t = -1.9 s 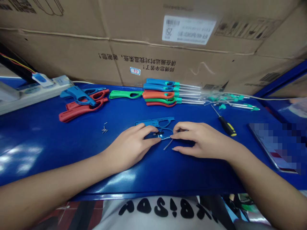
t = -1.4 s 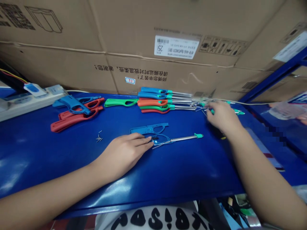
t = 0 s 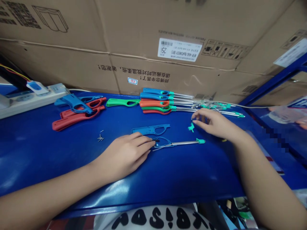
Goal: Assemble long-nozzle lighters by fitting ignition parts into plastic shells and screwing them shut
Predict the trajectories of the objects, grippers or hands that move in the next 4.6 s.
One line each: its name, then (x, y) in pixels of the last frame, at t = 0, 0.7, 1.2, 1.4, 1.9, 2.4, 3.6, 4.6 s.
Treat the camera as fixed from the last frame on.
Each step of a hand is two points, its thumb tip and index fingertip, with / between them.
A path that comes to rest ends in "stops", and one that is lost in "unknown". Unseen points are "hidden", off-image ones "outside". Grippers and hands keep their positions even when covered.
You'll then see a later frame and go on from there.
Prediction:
blue lighter body with metal nozzle: (161, 144) (159, 144) (157, 148) (157, 148) (156, 149) (155, 149) (155, 150) (159, 149)
green plastic trigger: (191, 127) (177, 130) (161, 144) (161, 144) (159, 145) (158, 145) (158, 143) (159, 146)
right hand: (193, 121)/(192, 122) (181, 132)/(182, 133) (169, 144)/(169, 146) (170, 144)/(169, 146) (166, 146)/(165, 147) (170, 147)/(167, 150) (164, 154)/(162, 152) (163, 148)/(162, 144)

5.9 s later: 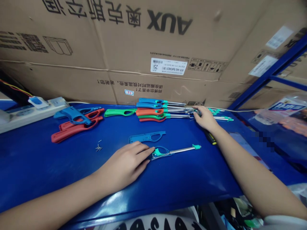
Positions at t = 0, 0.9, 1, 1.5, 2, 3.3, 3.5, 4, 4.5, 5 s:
metal and black igniter: (196, 111) (182, 109) (162, 124) (144, 137) (145, 147) (144, 149) (144, 150) (144, 151) (146, 152) (147, 151)
left hand: (147, 160)/(156, 150) (153, 154)/(156, 141) (152, 150)/(154, 135) (147, 143)/(149, 141) (150, 151)/(150, 147) (151, 151)/(153, 148) (151, 153)/(153, 149) stops
right hand: (194, 112)/(191, 108) (182, 111)/(179, 110) (168, 127)/(165, 124) (156, 160)/(152, 153) (157, 147)/(161, 148) (158, 147)/(155, 150) (158, 146)/(156, 151) (157, 148)/(156, 152) (157, 147)/(158, 154) (157, 149)/(157, 155)

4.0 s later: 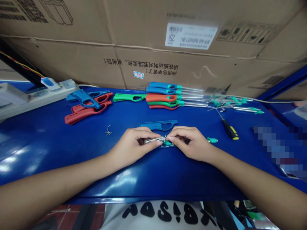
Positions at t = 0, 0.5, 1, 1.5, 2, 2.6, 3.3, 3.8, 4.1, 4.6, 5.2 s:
left hand: (162, 143)/(164, 139) (162, 145)/(165, 139) (163, 144)/(166, 139) (163, 144)/(166, 139) (162, 142)/(164, 138) (163, 142)/(165, 140) (163, 143)/(164, 140) (159, 142)/(159, 137) (157, 144)/(159, 142) (155, 143)/(160, 141) (155, 143)/(157, 142)
right hand: (169, 138)/(167, 142) (169, 138)/(169, 145) (168, 140)/(168, 146) (167, 138)/(167, 143) (167, 135)/(164, 137) (166, 137)/(168, 141) (166, 135)/(166, 139) (170, 126)/(169, 133) (171, 125)/(169, 131) (170, 131)/(165, 133) (169, 144)/(160, 143)

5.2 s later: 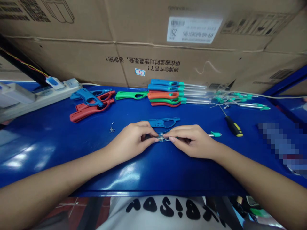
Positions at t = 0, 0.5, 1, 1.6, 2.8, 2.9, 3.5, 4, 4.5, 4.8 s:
blue shell cover half: (160, 123) (160, 123) (160, 123) (160, 123) (161, 121) (163, 119) (166, 131) (163, 135) stops
left hand: (158, 139)/(160, 139) (159, 141)/(159, 140) (155, 139)/(159, 139) (155, 140)/(158, 140) (151, 128)/(156, 124) (152, 127)/(157, 121) (156, 140)/(159, 129) (155, 143)/(157, 134) stops
right hand: (172, 140)/(163, 139) (172, 142)/(162, 141) (176, 139)/(171, 137) (178, 138)/(174, 139) (181, 126)/(180, 126) (181, 125)/(182, 125) (178, 132)/(173, 120) (172, 140)/(169, 130) stops

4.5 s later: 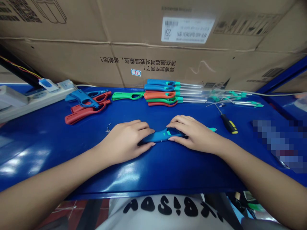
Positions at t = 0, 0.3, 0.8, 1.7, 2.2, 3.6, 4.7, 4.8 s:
blue lighter body with metal nozzle: (162, 139) (162, 140) (162, 136) (164, 134) (163, 138) (164, 131) (166, 138) (167, 139)
blue shell cover half: (159, 135) (159, 136) (159, 133) (161, 131) (159, 134) (160, 128) (161, 136) (162, 137)
green nozzle collar: (213, 129) (213, 129) (212, 128) (217, 129) (221, 130) (180, 125) (184, 133) (186, 133)
left hand: (153, 143)/(154, 134) (153, 143)/(154, 134) (152, 140)/(154, 132) (156, 137)/(155, 134) (158, 142)/(160, 133) (156, 137)/(154, 138) (150, 142)/(154, 131) (149, 143)/(154, 134)
right hand: (170, 140)/(167, 129) (169, 141)/(166, 130) (171, 138)/(166, 130) (172, 135)/(175, 132) (168, 143)/(163, 132) (181, 128)/(176, 126) (221, 123)/(229, 120) (224, 123)/(228, 119)

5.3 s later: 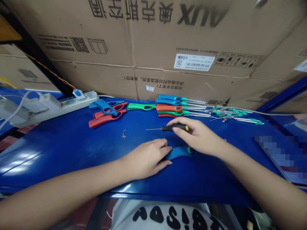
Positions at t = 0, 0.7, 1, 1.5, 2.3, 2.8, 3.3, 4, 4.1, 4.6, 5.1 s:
blue lighter body with metal nozzle: (181, 153) (180, 154) (185, 149) (187, 148) (188, 148) (188, 148) (188, 148) (187, 147) (185, 147) (180, 147) (179, 148)
blue shell cover half: (177, 151) (176, 153) (181, 147) (183, 146) (184, 146) (183, 146) (184, 145) (182, 146) (182, 145) (177, 145) (175, 145)
green nozzle collar: (197, 143) (201, 145) (203, 146) (206, 147) (206, 146) (206, 146) (206, 146) hidden hidden hidden hidden
black and yellow screwdriver: (176, 128) (152, 121) (199, 110) (204, 114) (203, 114) (203, 115) (203, 115) (208, 117) (206, 117) (200, 120) (197, 120)
small silver screw: hidden (125, 127) (168, 136) (171, 139) (171, 141) (172, 142) (173, 142) (176, 149) (175, 148) (175, 143) (174, 144)
left hand: (171, 162)/(172, 153) (172, 163)/(174, 151) (172, 155)/(176, 144) (172, 145)/(173, 143) (173, 145)/(174, 144) (173, 146)/(175, 147) (174, 146)/(176, 147) (176, 152)/(177, 154) (175, 152)/(177, 153) (174, 151)/(176, 142) (170, 152)/(175, 142)
right hand: (174, 128)/(167, 127) (158, 120)/(154, 118) (205, 96)/(196, 106) (209, 101)/(198, 111) (206, 101)/(196, 110) (207, 101)/(196, 110) (205, 102)/(196, 111) (190, 124)/(200, 97) (186, 132)/(195, 100) (179, 133)/(189, 106) (180, 131)/(188, 106)

